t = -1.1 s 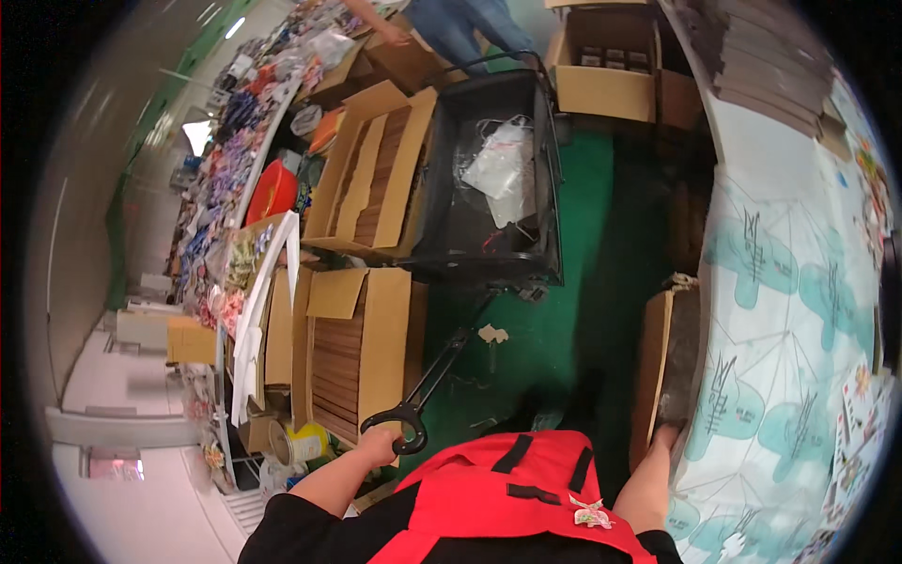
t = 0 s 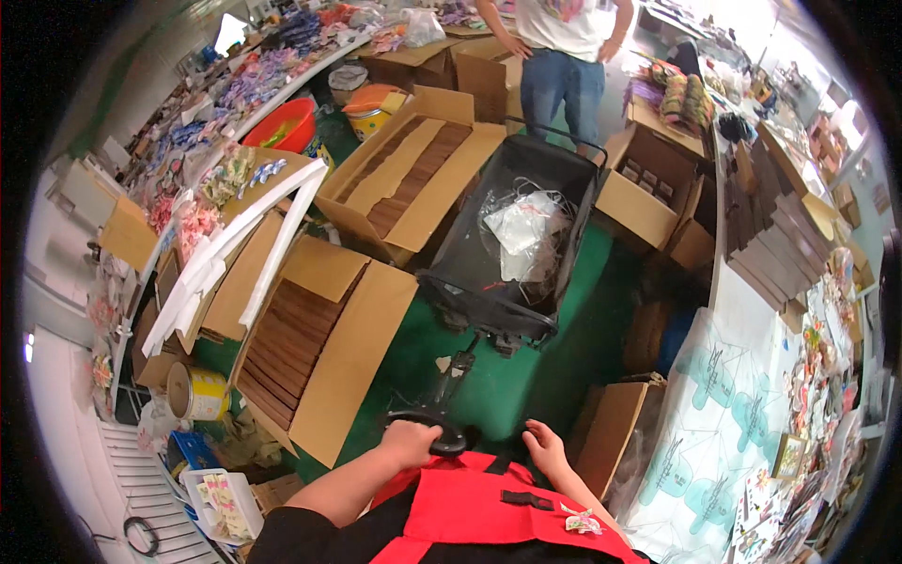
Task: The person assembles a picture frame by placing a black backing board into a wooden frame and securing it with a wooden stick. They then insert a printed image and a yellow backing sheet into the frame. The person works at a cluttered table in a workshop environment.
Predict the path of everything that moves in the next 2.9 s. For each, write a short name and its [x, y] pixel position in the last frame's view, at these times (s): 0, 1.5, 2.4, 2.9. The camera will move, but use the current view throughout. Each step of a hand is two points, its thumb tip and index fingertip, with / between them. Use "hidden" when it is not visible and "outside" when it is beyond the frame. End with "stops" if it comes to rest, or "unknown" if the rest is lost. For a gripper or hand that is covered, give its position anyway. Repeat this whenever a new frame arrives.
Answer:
black folding wagon with pull handle: [514, 237] [506, 246] [514, 224] [518, 282]
left hand: [427, 450]/[432, 441] [451, 421]/[454, 411] [369, 226]/[383, 226] [417, 291]/[422, 295]
right hand: [525, 436]/[529, 425] [495, 443]/[499, 434] [514, 446]/[524, 450] [532, 521]/[535, 519]

